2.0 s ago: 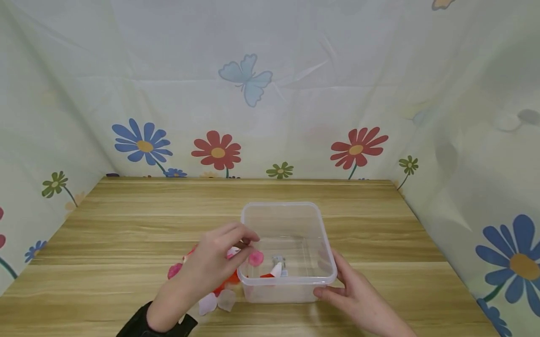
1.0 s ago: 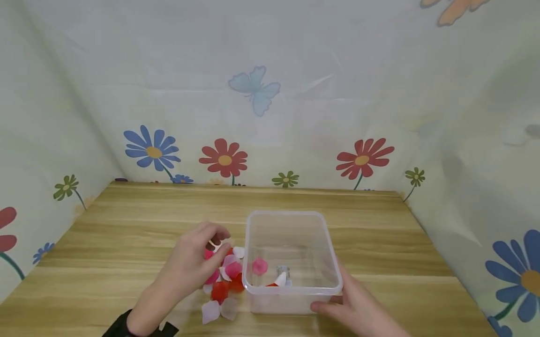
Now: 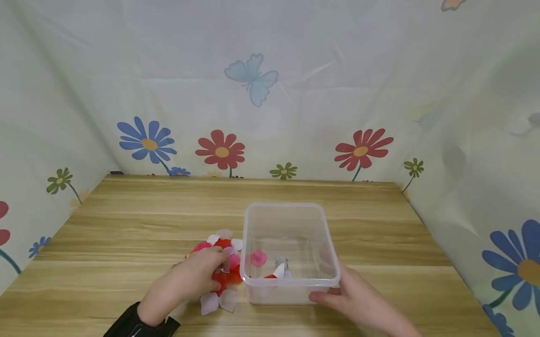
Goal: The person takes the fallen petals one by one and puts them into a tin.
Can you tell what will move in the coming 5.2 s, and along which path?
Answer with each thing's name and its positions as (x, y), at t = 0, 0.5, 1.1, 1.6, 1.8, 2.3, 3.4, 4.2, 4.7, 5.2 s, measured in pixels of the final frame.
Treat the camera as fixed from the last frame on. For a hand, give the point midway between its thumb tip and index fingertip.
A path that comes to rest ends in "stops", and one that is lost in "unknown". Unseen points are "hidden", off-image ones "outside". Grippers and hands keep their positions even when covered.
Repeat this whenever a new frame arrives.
red fabric petal: (220, 282) (221, 283) (224, 262) (232, 238) (239, 235) (258, 238) (260, 254) (257, 294) stops
left hand: (230, 277) (230, 275) (231, 258) (240, 238) (246, 234) (261, 237) (265, 246) (242, 235) (232, 255) (224, 287)

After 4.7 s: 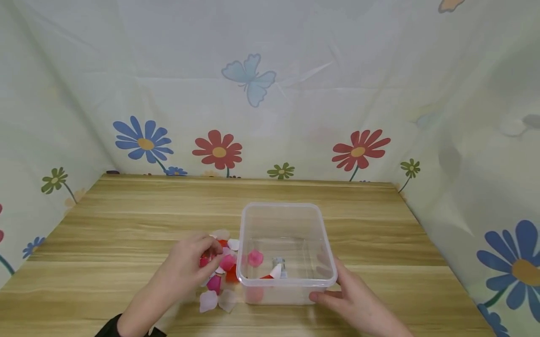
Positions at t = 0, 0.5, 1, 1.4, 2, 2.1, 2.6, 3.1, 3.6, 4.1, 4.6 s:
pale lilac fabric petal: (208, 301) (208, 301) (209, 302) (209, 301) (209, 296) (209, 295) (211, 281) (220, 257) (230, 241) (253, 247) (299, 295)
left hand: (229, 256) (220, 287) (217, 294) (218, 294) (217, 289) (219, 289) (218, 275) (226, 253) (238, 239) (264, 243) (265, 244)

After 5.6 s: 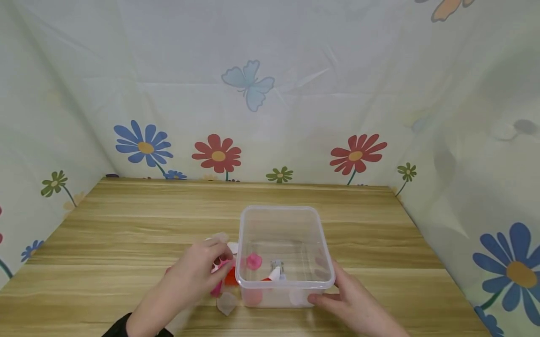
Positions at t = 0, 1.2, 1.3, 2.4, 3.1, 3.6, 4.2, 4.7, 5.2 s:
translucent white fabric petal: (226, 302) (227, 304) (227, 304) (217, 277) (226, 240) (245, 241) (264, 286) stops
left hand: (238, 262) (242, 294) (240, 294) (226, 272) (234, 239) (253, 239) (257, 239) (238, 235) (221, 248)

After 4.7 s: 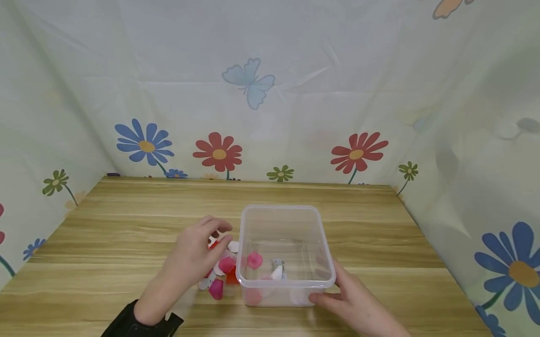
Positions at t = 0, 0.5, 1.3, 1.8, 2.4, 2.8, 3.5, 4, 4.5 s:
bright pink fabric petal: (199, 251) (199, 251) (202, 262) (202, 261) (207, 260) (210, 254) (224, 236) (241, 235) (253, 251)
left hand: (238, 234) (222, 247) (212, 265) (212, 264) (215, 255) (216, 250) (230, 235) (246, 237) (256, 240)

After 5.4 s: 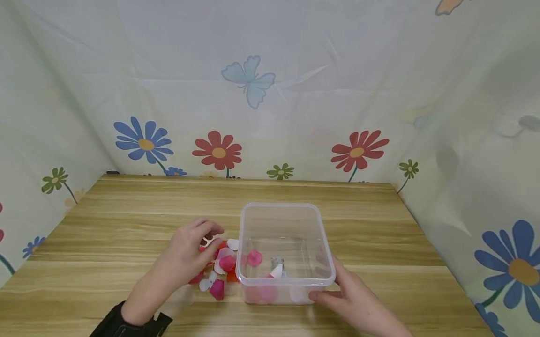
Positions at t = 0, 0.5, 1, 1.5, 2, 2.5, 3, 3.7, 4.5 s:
orange-red fabric petal: hidden (205, 255) (205, 258) (209, 255) (208, 246) (208, 238) (222, 232) (257, 244) (260, 292)
left hand: (230, 237) (220, 254) (218, 261) (219, 253) (222, 246) (219, 239) (230, 230) (261, 241) (233, 228)

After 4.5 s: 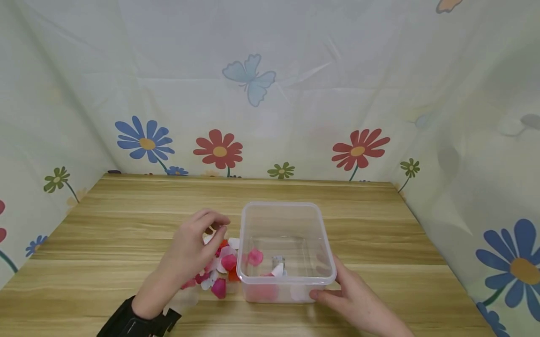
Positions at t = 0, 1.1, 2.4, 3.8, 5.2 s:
peach and pink fabric petal: hidden (201, 260) (198, 244) (258, 238) (264, 290)
left hand: (234, 227) (214, 260) (214, 244) (263, 243) (220, 235)

